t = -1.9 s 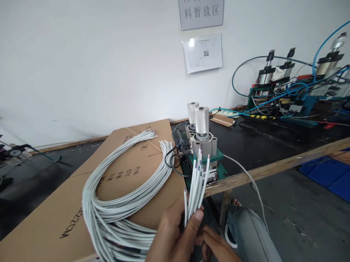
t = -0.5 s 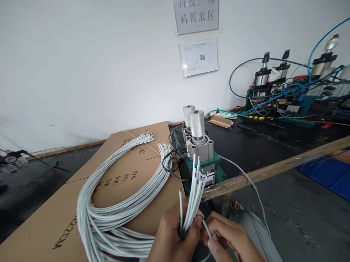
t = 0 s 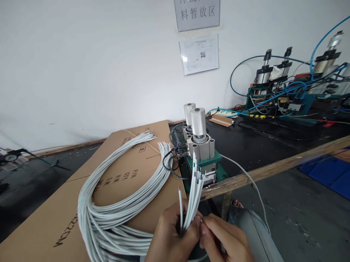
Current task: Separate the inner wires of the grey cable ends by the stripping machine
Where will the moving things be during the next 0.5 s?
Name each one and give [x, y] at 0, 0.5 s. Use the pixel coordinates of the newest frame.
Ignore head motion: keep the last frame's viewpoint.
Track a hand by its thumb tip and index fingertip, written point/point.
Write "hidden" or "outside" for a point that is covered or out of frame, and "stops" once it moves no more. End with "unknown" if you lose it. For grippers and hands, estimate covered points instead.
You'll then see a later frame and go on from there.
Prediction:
right hand: [204, 227]/[198, 238] [201, 225]/[192, 229]

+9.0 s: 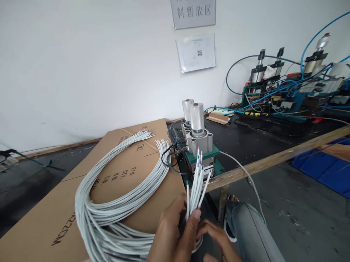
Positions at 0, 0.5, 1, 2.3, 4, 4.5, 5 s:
bundle of grey cables: [195, 193] [199, 197] [192, 199] [191, 200] [192, 201] [183, 198] [185, 198]
single grey cable: [205, 189] [209, 194] [208, 239] [204, 241] [204, 240] [198, 236] [201, 233]
left hand: [199, 209]/[196, 220] [204, 210]/[202, 227] [202, 208]/[203, 213] [200, 216]/[199, 226] [202, 225]/[198, 227] [198, 214]/[192, 213] [193, 209]/[191, 214]
right hand: outside/[195, 242] [212, 193]/[206, 199] [205, 223]/[210, 247] [201, 226]/[203, 257] [198, 226]/[204, 251] unknown

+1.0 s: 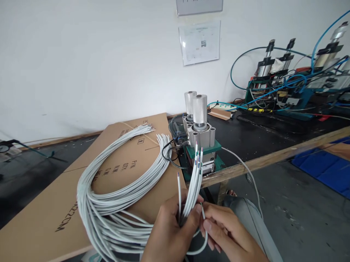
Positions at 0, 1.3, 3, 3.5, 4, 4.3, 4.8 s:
bundle of grey cables: [192, 193] [191, 194] [192, 195] [183, 191] [184, 192] [184, 192] [177, 197]
single grey cable: [206, 231] [202, 233] [202, 232] [197, 228] [199, 225] [200, 228] [196, 231]
left hand: [202, 202]/[202, 207] [199, 209]/[198, 219] [201, 218]/[196, 220] [197, 208]/[191, 206] [192, 203]/[190, 207] [193, 204]/[190, 208] [192, 206]/[187, 213]
right hand: [204, 217]/[208, 239] [199, 219]/[200, 248] [197, 219]/[202, 242] unknown

